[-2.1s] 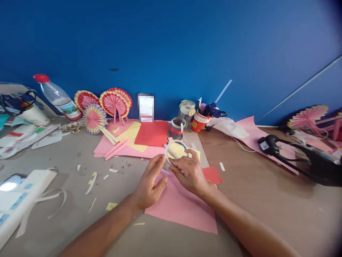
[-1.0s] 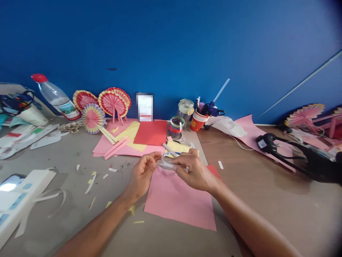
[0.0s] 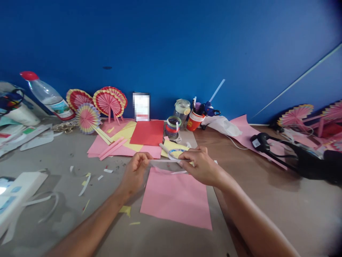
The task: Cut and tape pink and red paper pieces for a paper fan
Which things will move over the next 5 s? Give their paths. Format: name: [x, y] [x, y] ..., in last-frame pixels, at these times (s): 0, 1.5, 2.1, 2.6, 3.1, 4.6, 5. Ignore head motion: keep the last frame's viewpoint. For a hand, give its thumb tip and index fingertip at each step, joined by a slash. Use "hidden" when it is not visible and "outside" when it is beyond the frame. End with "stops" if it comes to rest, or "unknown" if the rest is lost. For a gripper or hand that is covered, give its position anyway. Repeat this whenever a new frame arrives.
white tape roll: [178, 154] [188, 145] [187, 143] [187, 142] [203, 133] [195, 142] [195, 142]
pink paper sheet: [177, 198] [177, 198] [177, 198] [177, 198] [177, 198] [164, 213] [165, 209]
white double-sided tape strip: [165, 161] [165, 155] [167, 153] [163, 162] [160, 161] [150, 154] [156, 157]
white tape backing strip: [176, 173] [176, 173] [176, 173] [176, 173] [176, 173] [173, 179] [188, 155]
left hand: [149, 158]/[146, 164] [144, 155]/[141, 159] [144, 157]/[143, 162] [152, 166]/[152, 172] [152, 165]/[149, 170] [138, 166]/[143, 161] [145, 167]/[151, 162]
right hand: [182, 161]/[181, 166] [186, 151]/[187, 154] [192, 150]/[188, 151] [193, 146]/[191, 146] [203, 139]/[199, 138] [173, 186]/[164, 182] [198, 163]/[194, 164]

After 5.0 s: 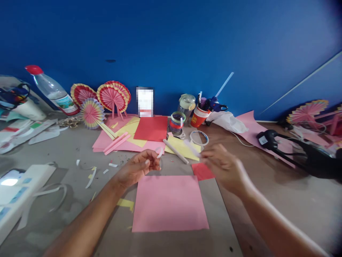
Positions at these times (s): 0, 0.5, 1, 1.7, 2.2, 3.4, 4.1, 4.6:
white double-sided tape strip: [161, 152] [164, 154] [163, 154] [163, 170] [171, 164] [164, 174] [167, 178] [167, 178]
white tape backing strip: [193, 151] hidden hidden [163, 233] [163, 233] [163, 233] [163, 233] hidden
left hand: [150, 162]/[155, 157] [156, 162]/[160, 160] [154, 163]/[158, 160] [147, 169]/[153, 172] [156, 164]/[153, 165] [144, 169]/[141, 174] [144, 177]/[143, 183] [140, 177]/[142, 181]

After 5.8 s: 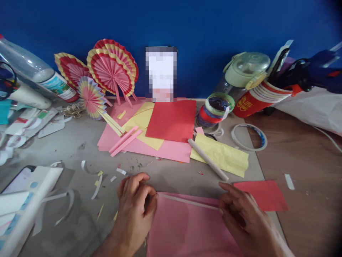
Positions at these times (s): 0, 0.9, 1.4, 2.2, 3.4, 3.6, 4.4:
white double-sided tape strip: [188, 202] [187, 197] stops

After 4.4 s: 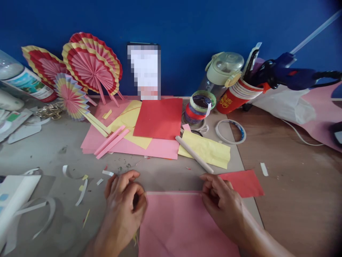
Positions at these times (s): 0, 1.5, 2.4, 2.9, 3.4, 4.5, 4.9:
pink paper sheet: [182, 228] [189, 230] [190, 230] [188, 227] [184, 225] [182, 223] [182, 223]
white double-sided tape strip: [174, 193] [171, 193] [171, 193] [170, 193] [170, 192] [169, 192] [168, 189]
left hand: [138, 190]/[141, 198] [175, 226]/[186, 214] [179, 225]/[184, 210] [178, 225]/[181, 209] [170, 223]/[179, 212] [165, 214]/[167, 202] [164, 213]/[166, 201]
right hand: [208, 193]/[201, 181] [210, 193]/[200, 181] [208, 191]/[200, 180] [206, 193]/[198, 180] [210, 199]/[200, 187] [206, 191]/[198, 177] [205, 189]/[195, 176]

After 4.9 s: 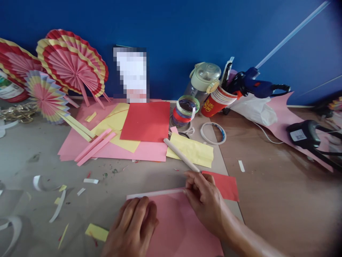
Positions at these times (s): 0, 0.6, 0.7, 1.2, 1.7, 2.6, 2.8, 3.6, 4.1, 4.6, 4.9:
pink paper sheet: [170, 226] [171, 225] [171, 225] [170, 225] [170, 225] [174, 227] [173, 232] [174, 237] [171, 227] [174, 229] [178, 217]
white double-sided tape strip: [157, 193] [157, 193] [157, 193] [157, 192] [156, 192] [164, 192] [163, 192] [162, 199] [158, 190] [163, 188] [168, 177]
left hand: [152, 219]/[155, 205] [151, 216]/[154, 204] [151, 216]/[154, 204] [151, 215]/[155, 204] [151, 218]/[155, 205] [149, 215]/[155, 205] [152, 216]/[155, 207] [140, 199]/[143, 194] [141, 166]/[141, 169] [141, 187]/[144, 175] [152, 184]/[142, 178]
right hand: [192, 189]/[183, 177] [191, 188]/[182, 177] [191, 188]/[182, 177] [192, 189]/[181, 177] [191, 187]/[181, 176] [202, 186]/[190, 184] [196, 199]/[182, 199] [183, 200]/[170, 194] [185, 200]/[175, 202] [184, 189]/[177, 194] [187, 180]/[177, 174]

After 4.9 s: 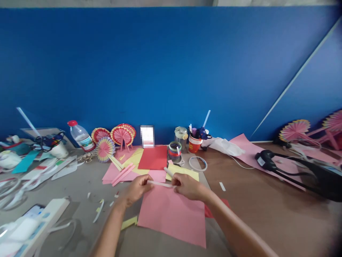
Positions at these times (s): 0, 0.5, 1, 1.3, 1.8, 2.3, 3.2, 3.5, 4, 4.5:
pink paper sheet: [173, 213] [175, 207] [175, 205] [176, 204] [176, 205] [174, 196] [177, 193] stops
white double-sided tape strip: [166, 185] [173, 184] [174, 181] [170, 180] [171, 181] [165, 174] hidden hidden hidden hidden
left hand: [157, 183]/[152, 186] [152, 179]/[150, 184] [147, 176]/[144, 182] [153, 177]/[151, 183] [153, 178]/[150, 184] [156, 174]/[152, 179] [166, 184]/[166, 183] [167, 185]/[169, 184] [167, 185]/[170, 186] [168, 183]/[168, 185]
right hand: [179, 189]/[173, 186] [183, 189]/[171, 176] [191, 183]/[182, 176] [174, 174]/[170, 172] [180, 182]/[181, 186] [177, 176]/[171, 178] [173, 182]/[169, 185] [174, 182]/[170, 187] [174, 185]/[171, 188] [174, 184]/[173, 188]

